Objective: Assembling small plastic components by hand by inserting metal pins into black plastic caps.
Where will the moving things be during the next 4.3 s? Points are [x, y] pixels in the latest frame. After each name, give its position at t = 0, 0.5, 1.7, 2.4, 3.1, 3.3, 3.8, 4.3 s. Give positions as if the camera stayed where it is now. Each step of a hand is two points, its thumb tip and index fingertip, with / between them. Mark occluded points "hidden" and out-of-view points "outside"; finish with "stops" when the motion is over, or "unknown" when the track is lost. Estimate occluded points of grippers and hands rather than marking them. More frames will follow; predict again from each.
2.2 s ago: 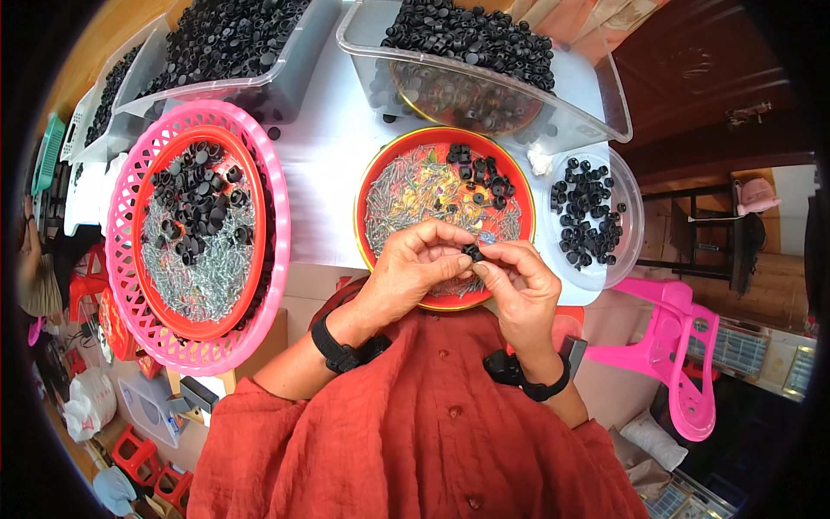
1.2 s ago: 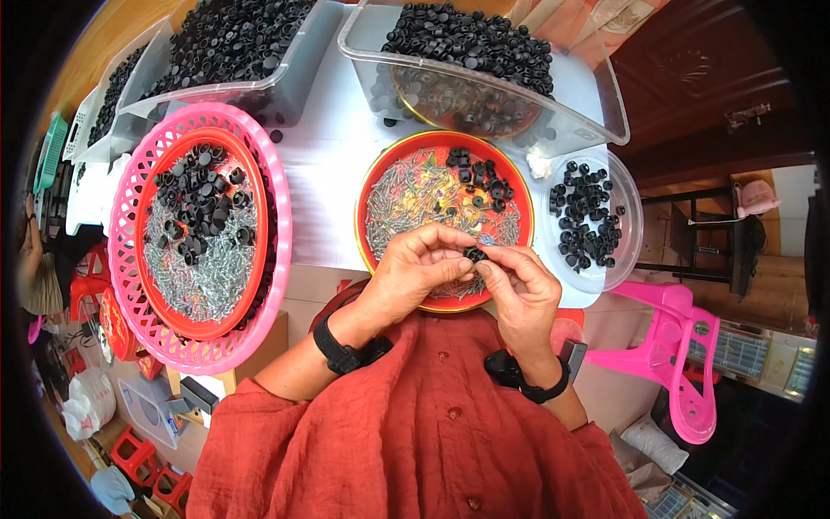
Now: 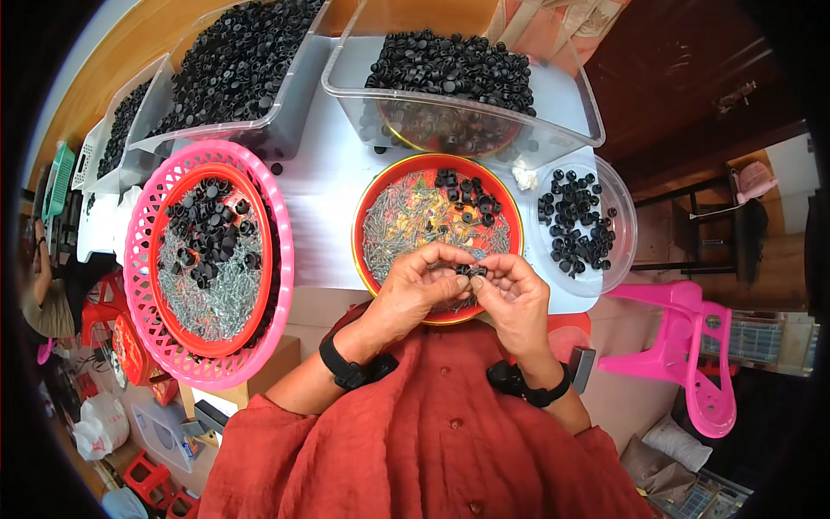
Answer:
black plastic cap: [477, 271] [483, 272] [472, 265] [474, 266] [478, 261] [483, 260] [502, 246] [515, 230]
left hand: [462, 278]/[469, 259] [466, 277]/[468, 270] [449, 256]/[457, 252] [464, 268]/[461, 255] [471, 269]/[483, 249] [477, 268]/[490, 250] [500, 247]/[503, 231] [514, 225]/[508, 220]
right hand: [476, 281]/[479, 263] [482, 282]/[481, 261] [474, 278]/[473, 256] [475, 276]/[473, 257] [483, 270]/[476, 252] [485, 267]/[477, 250] [509, 254]/[499, 239] [519, 240]/[513, 223]

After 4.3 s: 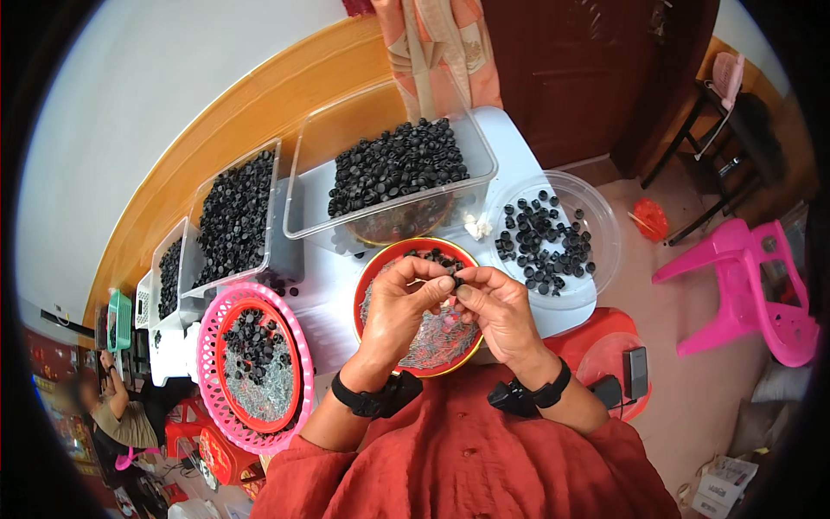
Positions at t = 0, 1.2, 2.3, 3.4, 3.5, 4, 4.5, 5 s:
black plastic cap: [456, 282] [460, 294] [444, 304] [444, 309] [444, 311] [444, 317] [445, 309] [449, 311]
left hand: [449, 279]/[447, 276] [450, 295]/[451, 292] [431, 307]/[440, 291] [441, 318]/[438, 302] [442, 320]/[437, 303] [444, 325]/[432, 296] [445, 320]/[437, 291] [451, 321]/[446, 298]
right hand: [464, 288]/[457, 275] [467, 300]/[462, 285] [460, 312]/[457, 297] [454, 316]/[453, 298] [454, 316]/[452, 295] [454, 318]/[448, 299] [457, 306]/[446, 290] [458, 304]/[450, 288]

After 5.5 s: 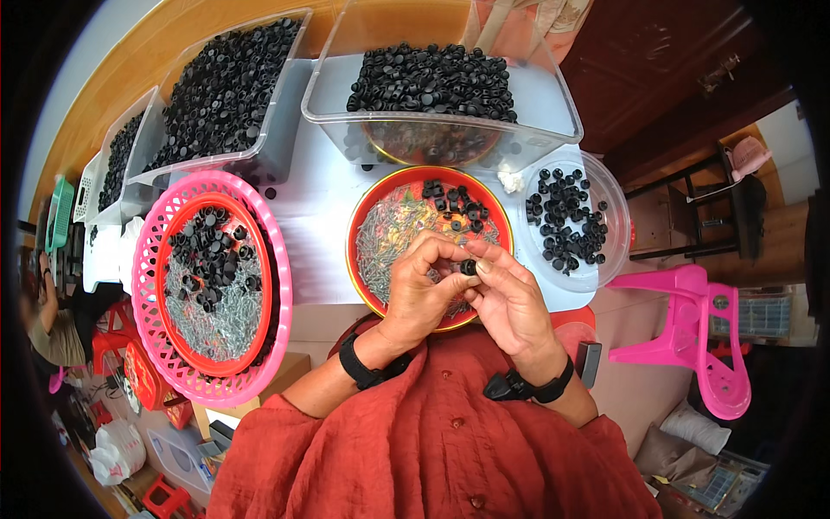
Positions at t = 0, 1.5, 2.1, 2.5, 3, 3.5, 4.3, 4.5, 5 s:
black plastic cap: [468, 267] [470, 281] [473, 296] [474, 280] hidden hidden hidden hidden hidden
black plastic cap: hidden hidden hidden hidden hidden hidden [499, 235] [510, 232] [509, 218]
left hand: [473, 275]/[466, 257] [468, 285]/[471, 269] [472, 300]/[474, 285] [477, 292]/[476, 273] [460, 174]/[456, 153] [431, 213]/[423, 201] [426, 256]/[423, 248] [426, 249]/[424, 245] [469, 231]/[479, 221]
right hand: [486, 264]/[475, 245] [481, 281]/[478, 261] [485, 296]/[480, 273] [484, 285]/[478, 251] [495, 253]/[489, 244] [461, 234]/[459, 224] [509, 234]/[499, 224] [520, 234]/[510, 226] [511, 225]/[509, 213]

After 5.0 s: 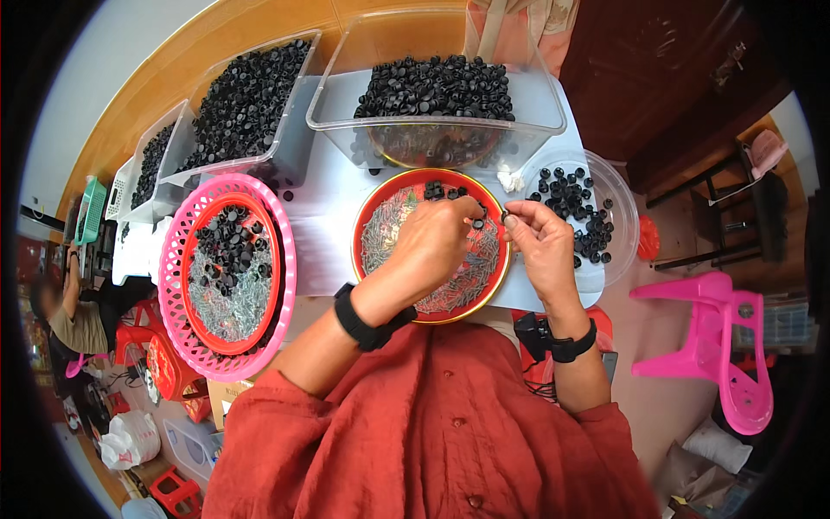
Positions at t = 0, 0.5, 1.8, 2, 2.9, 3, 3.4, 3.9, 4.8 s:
black plastic cap: [506, 215] [513, 233] [489, 252] [479, 256] [479, 263] [480, 265] [510, 257] [518, 241] [470, 247]
black plastic cap: [477, 224] [477, 224] [477, 224] [477, 224] [477, 224] [477, 224] [477, 231] [486, 227] [465, 247]
left hand: [465, 228]/[475, 218] [471, 235]/[470, 220] [458, 262]/[461, 255] [458, 264]/[459, 259] [467, 265]/[470, 248] [471, 267]/[475, 250] [474, 240]/[479, 218] [482, 238]/[486, 223] [459, 254]/[464, 232]
right hand: [508, 222]/[506, 210] [517, 234]/[513, 224] [497, 255]/[491, 245] [490, 259]/[484, 247] [485, 265]/[483, 252] [485, 269]/[482, 256] [516, 263]/[514, 250] [526, 246]/[523, 233] [482, 256]/[481, 241]

